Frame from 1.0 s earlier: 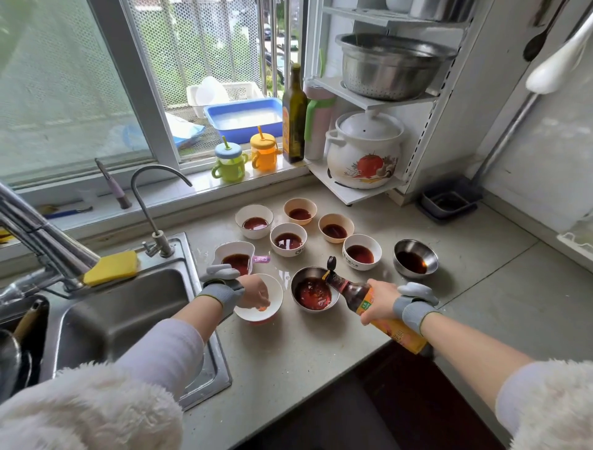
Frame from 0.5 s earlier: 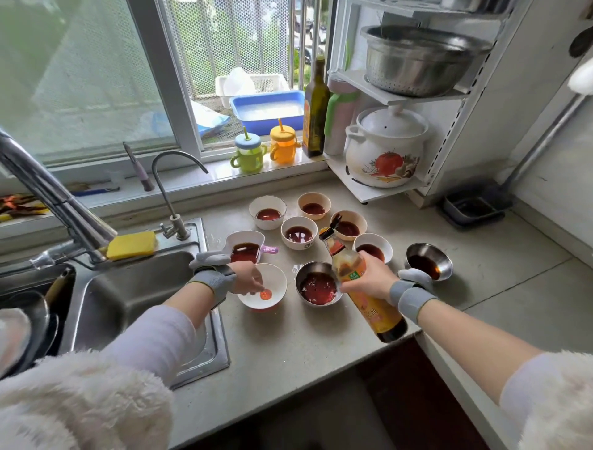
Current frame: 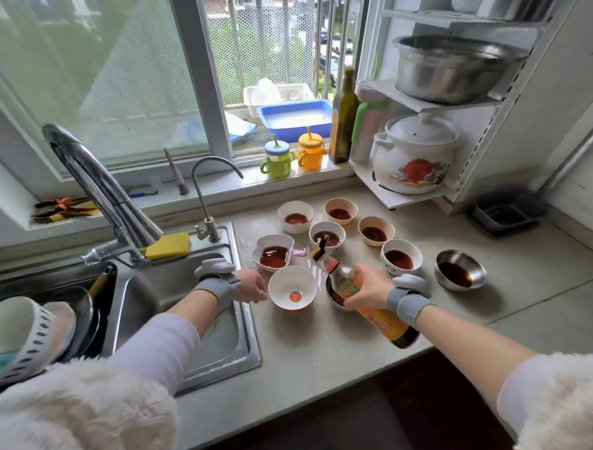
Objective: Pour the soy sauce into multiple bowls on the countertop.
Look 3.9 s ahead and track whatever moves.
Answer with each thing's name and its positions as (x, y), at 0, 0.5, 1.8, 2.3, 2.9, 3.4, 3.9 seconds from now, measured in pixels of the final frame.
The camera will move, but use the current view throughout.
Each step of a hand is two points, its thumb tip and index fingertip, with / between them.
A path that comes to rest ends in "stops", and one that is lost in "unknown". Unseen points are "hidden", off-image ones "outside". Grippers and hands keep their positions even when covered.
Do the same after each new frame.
soy sauce bottle with orange-yellow label and flip cap: (369, 302) (362, 317) (365, 315) (366, 311) (366, 309) (364, 311) (341, 306)
left hand: (265, 295)/(260, 299) (253, 300)/(249, 304) (246, 299)/(243, 304) (248, 298)/(245, 302) (246, 298)/(243, 302) (248, 298)/(246, 301) (259, 248)/(261, 237)
right hand: (344, 303)/(351, 279) (337, 323)/(342, 294) (339, 324)/(346, 289) (342, 321)/(349, 290) (342, 319)/(348, 286) (338, 320)/(345, 287) (310, 304)/(324, 283)

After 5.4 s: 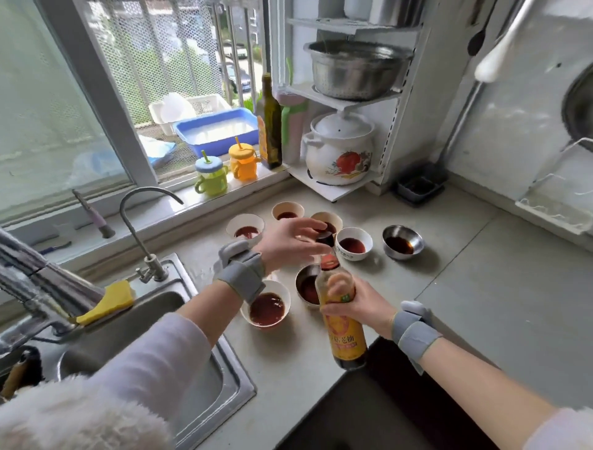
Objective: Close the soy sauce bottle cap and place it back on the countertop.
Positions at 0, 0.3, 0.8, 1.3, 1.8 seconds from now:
soy sauce bottle with orange-yellow label and flip cap: (341, 314) (423, 298) (534, 280) (518, 278) (516, 277)
left hand: (330, 249)/(328, 230) (444, 257)/(442, 242) (576, 252)/(576, 240) (558, 250)/(560, 239) (540, 244)/(537, 231)
right hand: (321, 312)/(324, 282) (406, 303)/(414, 274) (531, 283)/(539, 260) (518, 278)/(524, 260) (531, 282)/(531, 268)

